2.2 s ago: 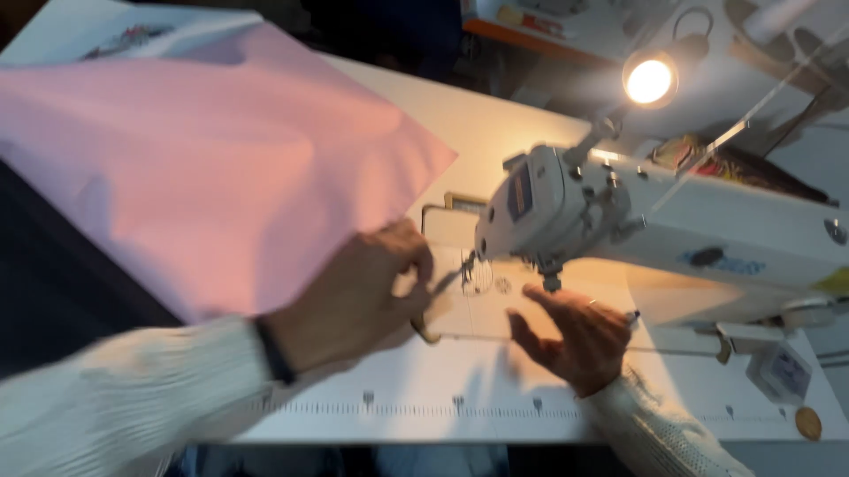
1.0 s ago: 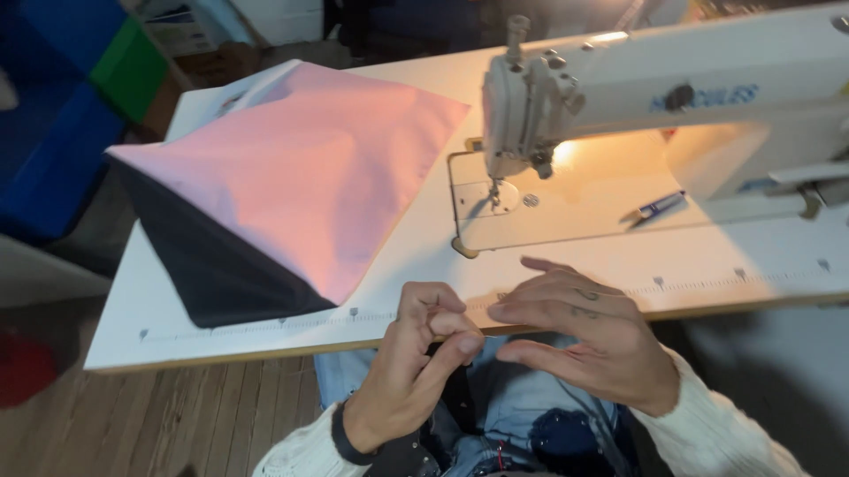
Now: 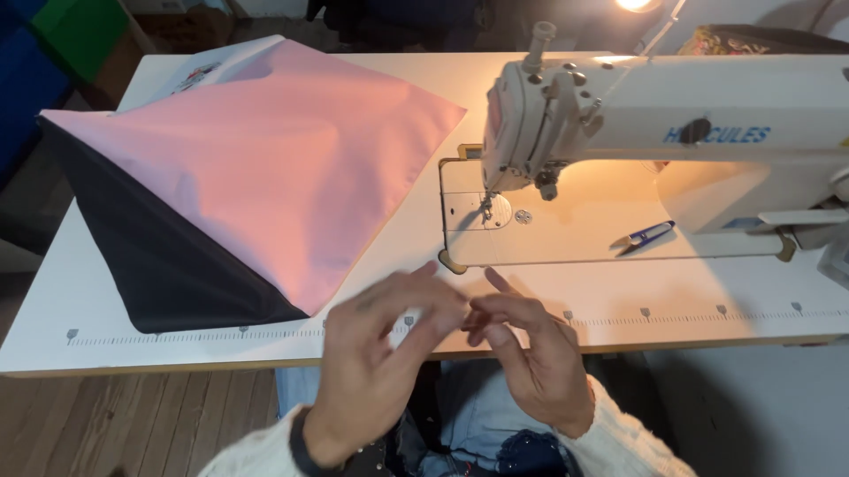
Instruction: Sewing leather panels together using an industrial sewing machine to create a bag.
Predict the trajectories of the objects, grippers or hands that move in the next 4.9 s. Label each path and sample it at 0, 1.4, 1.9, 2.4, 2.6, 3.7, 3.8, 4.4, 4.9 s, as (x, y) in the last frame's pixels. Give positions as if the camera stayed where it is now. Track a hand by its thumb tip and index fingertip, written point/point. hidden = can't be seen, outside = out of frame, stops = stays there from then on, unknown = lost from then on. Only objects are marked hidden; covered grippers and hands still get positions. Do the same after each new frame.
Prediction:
white sewing thread: (470, 307) (466, 203) (463, 201) (477, 221) (478, 232) (492, 186) (494, 186) (492, 181) (492, 179)
left hand: (452, 322)/(454, 320) (429, 207)/(437, 205) (438, 189)/(439, 200) (449, 199)/(445, 208) (466, 198)/(463, 207) (458, 169)/(451, 179) (458, 172)/(453, 180) (457, 167)/(443, 165) (454, 170)/(441, 163)
right hand: (485, 327)/(480, 302) (479, 336)/(474, 321) (471, 331)/(466, 321) (549, 319)/(537, 314) (576, 231)/(570, 212) (549, 206)/(536, 206) stops

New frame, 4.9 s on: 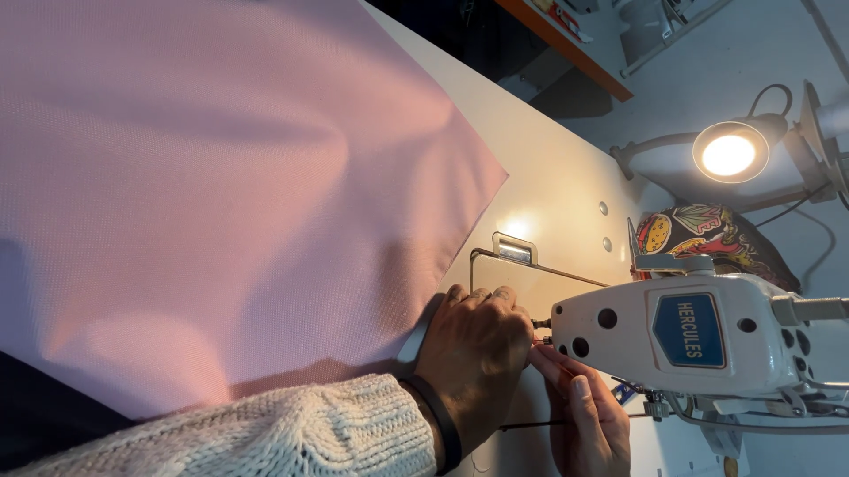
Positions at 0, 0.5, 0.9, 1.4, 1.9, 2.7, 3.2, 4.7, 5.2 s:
white sewing thread: (537, 341) (537, 344) (522, 356) (522, 367) (556, 384) (558, 388) (591, 391) outside outside
left hand: (521, 338)/(522, 338) (523, 340)/(531, 335) (519, 339)/(516, 356) (530, 340)/(528, 342) (541, 346)/(536, 346) (532, 343)/(524, 347) (553, 340)/(556, 339) outside outside
right hand: (580, 385)/(549, 355) (581, 387)/(557, 356) (550, 373)/(543, 365) (511, 356)/(566, 327) (511, 350)/(524, 341) (502, 344)/(517, 352) (550, 365)/(549, 370) outside outside

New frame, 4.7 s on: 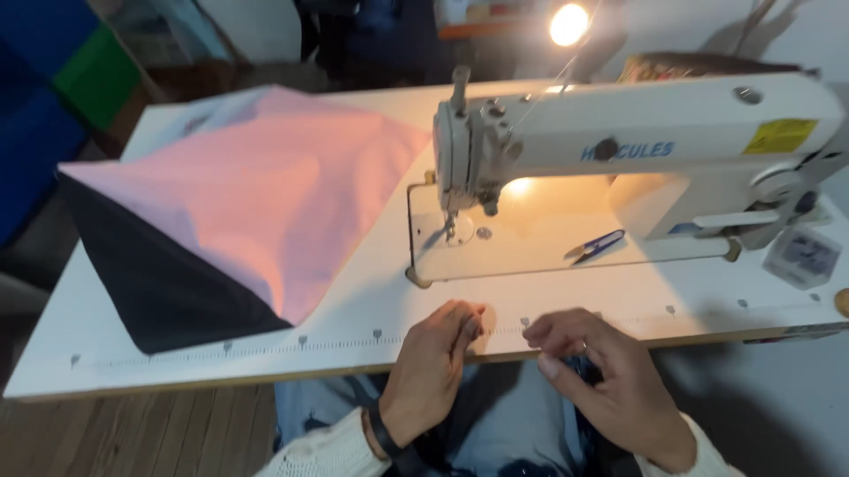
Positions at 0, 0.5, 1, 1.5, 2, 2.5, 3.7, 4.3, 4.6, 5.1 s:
pink and black leather bag panel: (239, 216) (239, 216) (239, 216) (263, 215) (228, 231) (275, 291) (332, 364) (327, 359) (311, 373) (258, 378)
white sewing thread: (464, 298) (464, 320) (458, 264) hidden hidden hidden hidden (406, 154) stops
left hand: (476, 323)/(479, 327) (476, 360)/(475, 381) (442, 441)/(468, 424) (288, 316)/(288, 275) (281, 306)/(277, 273) (363, 351)/(325, 306) (423, 237)/(440, 213) (434, 247)/(450, 220) (416, 237)/(430, 218) (324, 234)/(336, 224)
right hand: (545, 363)/(549, 351) (527, 353)/(517, 322) (472, 331)/(469, 289) (397, 353)/(381, 328) (418, 249)/(396, 227) (380, 130)/(377, 101) (471, 280)/(451, 244) (480, 281)/(465, 256) (491, 282)/(478, 258) (460, 393)/(466, 368)

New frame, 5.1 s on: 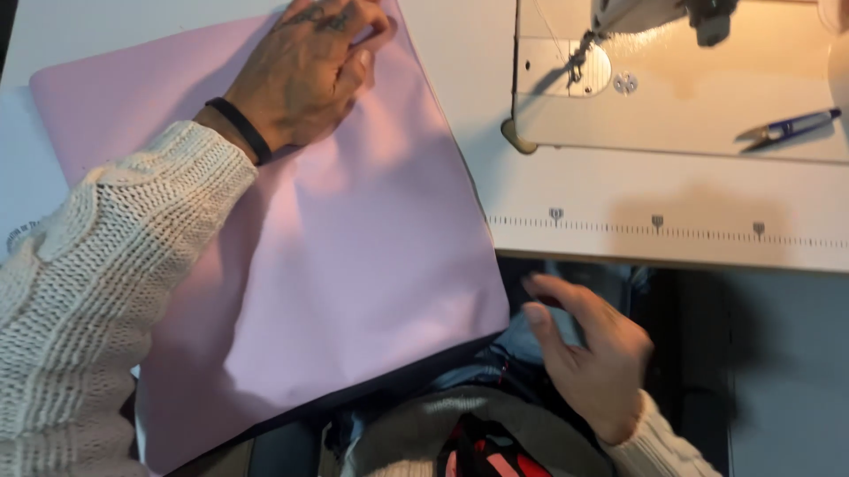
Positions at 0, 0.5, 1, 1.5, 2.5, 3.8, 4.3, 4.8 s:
pink and black leather bag panel: (279, 225) (293, 287) (315, 304) (342, 257) (347, 253) (340, 238) (324, 223) (335, 232)
left hand: (357, 56)/(378, 38) (382, 127)/(399, 99) (416, 146)/(427, 124) (525, 115)/(561, 70) (515, 98)/(553, 48) (528, 77)/(554, 51) (520, 76)/(562, 36) (511, 81)/(560, 33)
right hand: (530, 308)/(542, 278) (549, 404)/(534, 396) (560, 419)/(543, 413) (536, 442)/(529, 449) (560, 423)/(540, 420) (548, 412)/(529, 407) (514, 407)/(504, 413) (529, 418)/(517, 425)

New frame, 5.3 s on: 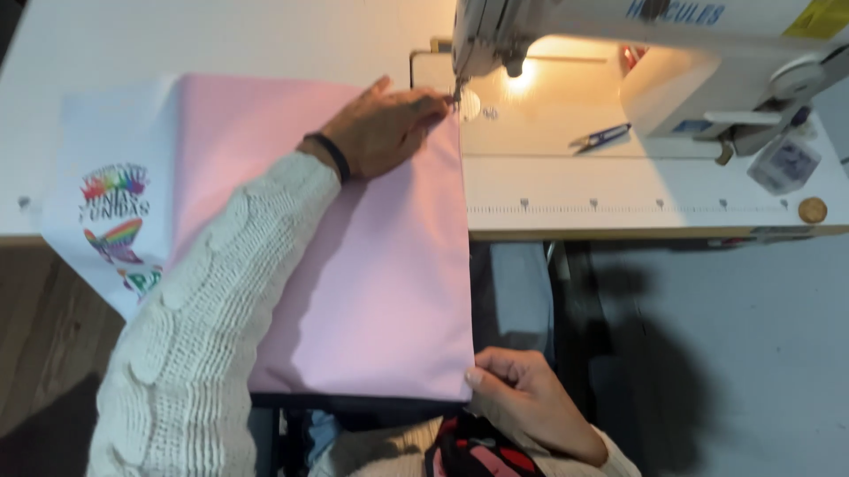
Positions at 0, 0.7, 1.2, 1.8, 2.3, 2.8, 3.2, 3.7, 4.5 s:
pink and black leather bag panel: (292, 241) (293, 239) (299, 252) (301, 235) (301, 223) (307, 207) (301, 194) (304, 168) (305, 144)
left hand: (425, 126)/(444, 111) (432, 138)/(446, 106) (437, 141)/(452, 108) (438, 121)/(447, 88) (443, 107)/(445, 79) (439, 91)/(445, 57) (442, 110)/(444, 72) (420, 156)/(423, 102) (415, 128)/(419, 76)
right hand: (473, 379)/(466, 392) (458, 374)/(446, 378) (464, 383)/(457, 387) (481, 360)/(468, 361) (492, 335)/(476, 342) (496, 309)/(478, 314) (477, 291)/(464, 297) (467, 279)/(453, 281) (476, 246)/(461, 245)

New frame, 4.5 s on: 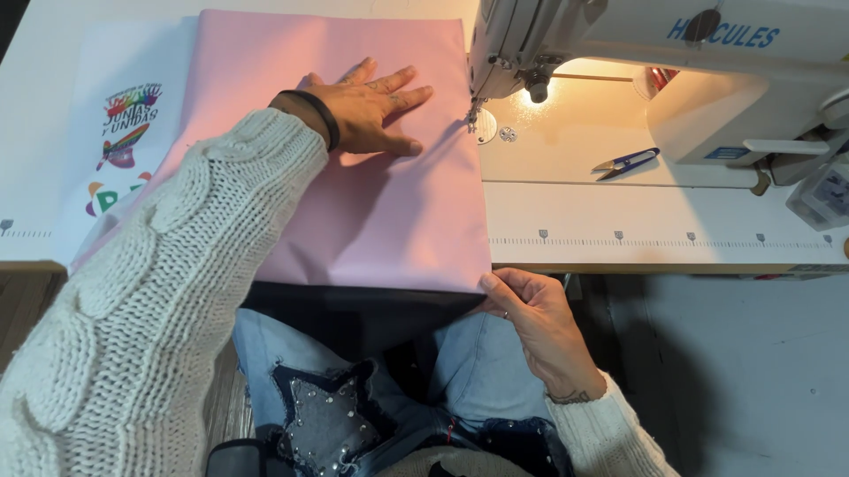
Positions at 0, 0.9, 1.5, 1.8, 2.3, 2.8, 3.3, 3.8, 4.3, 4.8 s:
pink and black leather bag panel: (299, 170) (294, 150) (297, 140) (298, 140) (287, 133) (281, 106) (283, 95) (288, 92) (281, 94) (281, 90)
left hand: (420, 150)/(424, 93) (457, 244)/(464, 188) (450, 244)/(461, 182) (450, 242)/(459, 181) (449, 219)/(452, 167) (437, 183)/(449, 132) (430, 159)/(444, 111) (431, 150)/(439, 110) (451, 176)/(449, 152) (450, 169)/(442, 146)
right hand: (488, 283)/(471, 280) (484, 267)/(479, 279) (475, 275)/(475, 240) (477, 274)/(472, 236) (478, 253)/(470, 215) (471, 219)/(462, 190) (464, 192)/(460, 165) (461, 188)/(455, 156) (454, 191)/(453, 158) (540, 167)/(508, 156)

